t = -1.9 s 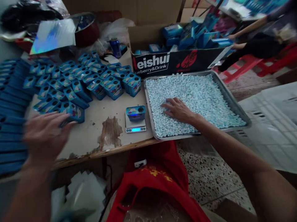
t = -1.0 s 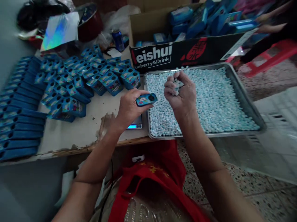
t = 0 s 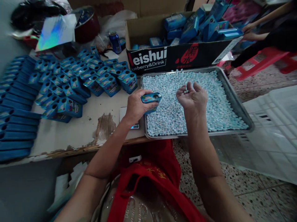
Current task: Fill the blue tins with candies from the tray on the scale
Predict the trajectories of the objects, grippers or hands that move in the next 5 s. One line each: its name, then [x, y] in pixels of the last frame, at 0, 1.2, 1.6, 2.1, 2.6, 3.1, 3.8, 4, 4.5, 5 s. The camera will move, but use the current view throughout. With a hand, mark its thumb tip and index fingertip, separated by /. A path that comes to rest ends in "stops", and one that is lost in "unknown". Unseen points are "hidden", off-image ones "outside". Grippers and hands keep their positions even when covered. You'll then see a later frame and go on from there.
blue candy tin: [151, 101] [128, 114] stops
handful of pale blue candies: [187, 91] [177, 99] hidden hidden hidden hidden hidden hidden hidden hidden
left hand: [156, 104]/[153, 94] [104, 117]/[99, 109] [109, 119]/[104, 110] [109, 122]/[106, 112] [108, 122]/[104, 113] [109, 119]/[105, 112] [109, 121]/[105, 112] [108, 121]/[105, 112] [100, 122]/[97, 115] [102, 122]/[99, 115]
right hand: [188, 76]/[187, 83] [172, 98]/[177, 95] [155, 105]/[158, 102] [132, 110]/[133, 107] [131, 107]/[127, 111] [157, 116]/[155, 112] [153, 114]/[159, 110] [146, 115]/[155, 111] [122, 116]/[128, 112] [150, 92]/[157, 92]

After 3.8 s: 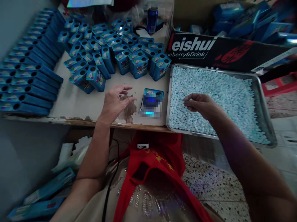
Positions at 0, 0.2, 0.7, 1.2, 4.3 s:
blue candy tin: [153, 97] [153, 97] [153, 97] [153, 97] [57, 76]
left hand: [133, 99]/[132, 89] [133, 99]/[131, 90] [123, 98]/[122, 90] [125, 99]/[123, 91] [82, 82]/[74, 76]
right hand: [180, 104]/[185, 102] [173, 103]/[181, 101] [153, 96]/[158, 94] [188, 79]/[192, 82] [183, 99]/[182, 96]

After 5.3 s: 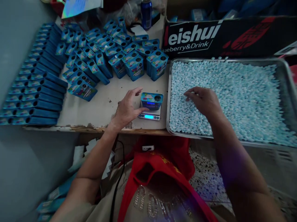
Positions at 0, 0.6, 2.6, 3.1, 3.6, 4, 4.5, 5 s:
blue candy tin: [83, 91] [83, 91] [149, 101] [153, 101] stops
left hand: [149, 109]/[143, 89] [150, 106]/[146, 90] [39, 60]/[24, 44] [93, 95]/[89, 85] [131, 104]/[131, 91] [140, 110]/[139, 92] [138, 107]/[138, 92] [135, 106]/[137, 95]
right hand: [184, 89]/[184, 96] [154, 86]/[155, 91] [155, 104]/[156, 105] [191, 104]/[193, 96] unknown

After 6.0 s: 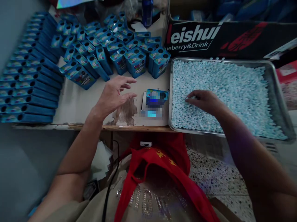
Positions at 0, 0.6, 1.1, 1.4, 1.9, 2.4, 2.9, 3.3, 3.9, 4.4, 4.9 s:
left hand: [137, 96]/[138, 82] [135, 98]/[136, 85] [131, 99]/[132, 87] [141, 99]/[143, 83] [145, 103]/[147, 85] [141, 103]/[142, 85] [136, 97]/[136, 84] [138, 96]/[137, 83] [133, 102]/[135, 91] [131, 102]/[133, 91] [137, 102]/[138, 92]
right hand: [186, 100]/[187, 101] [167, 95]/[162, 95] [187, 90]/[192, 88] [195, 102]/[196, 97] [171, 95]/[172, 94] [165, 93]/[159, 96] [183, 105]/[178, 95] [188, 101]/[190, 101] [175, 94]/[173, 96] [175, 91]/[168, 92] [157, 88]/[164, 85]

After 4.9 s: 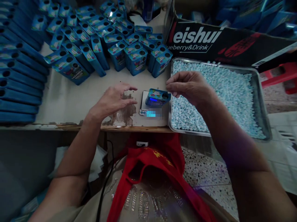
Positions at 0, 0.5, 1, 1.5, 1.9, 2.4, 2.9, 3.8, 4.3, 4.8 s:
blue candy tin: [158, 98] [158, 98] [158, 98] [158, 98] [158, 98] [158, 98] [158, 98] [158, 98] [157, 98] outside
left hand: [138, 101]/[139, 91] [138, 101]/[139, 90] [139, 97]/[138, 88] [139, 101]/[139, 91] [139, 101]/[140, 91] [132, 101]/[134, 91] [135, 101]/[137, 90] [145, 101]/[149, 86] [157, 104]/[164, 92] outside
right hand: [161, 88]/[168, 86] [161, 88]/[165, 86] [177, 105]/[174, 97] [188, 104]/[189, 105] [181, 101]/[182, 99] [173, 97]/[160, 96] [175, 92]/[175, 92] [190, 107]/[190, 107] [172, 94]/[165, 99] [170, 101]/[165, 99]

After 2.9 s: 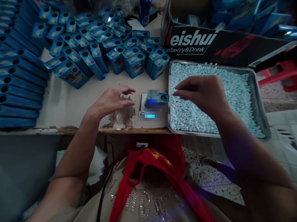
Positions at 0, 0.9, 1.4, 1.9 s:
blue candy tin: [157, 99] [157, 99] [156, 100] outside
left hand: [135, 103]/[136, 92] [145, 104]/[148, 89] [157, 106]/[163, 94] outside
right hand: [174, 95]/[174, 94] [189, 108]/[189, 108] [171, 97]/[164, 101] [169, 103]/[164, 101]

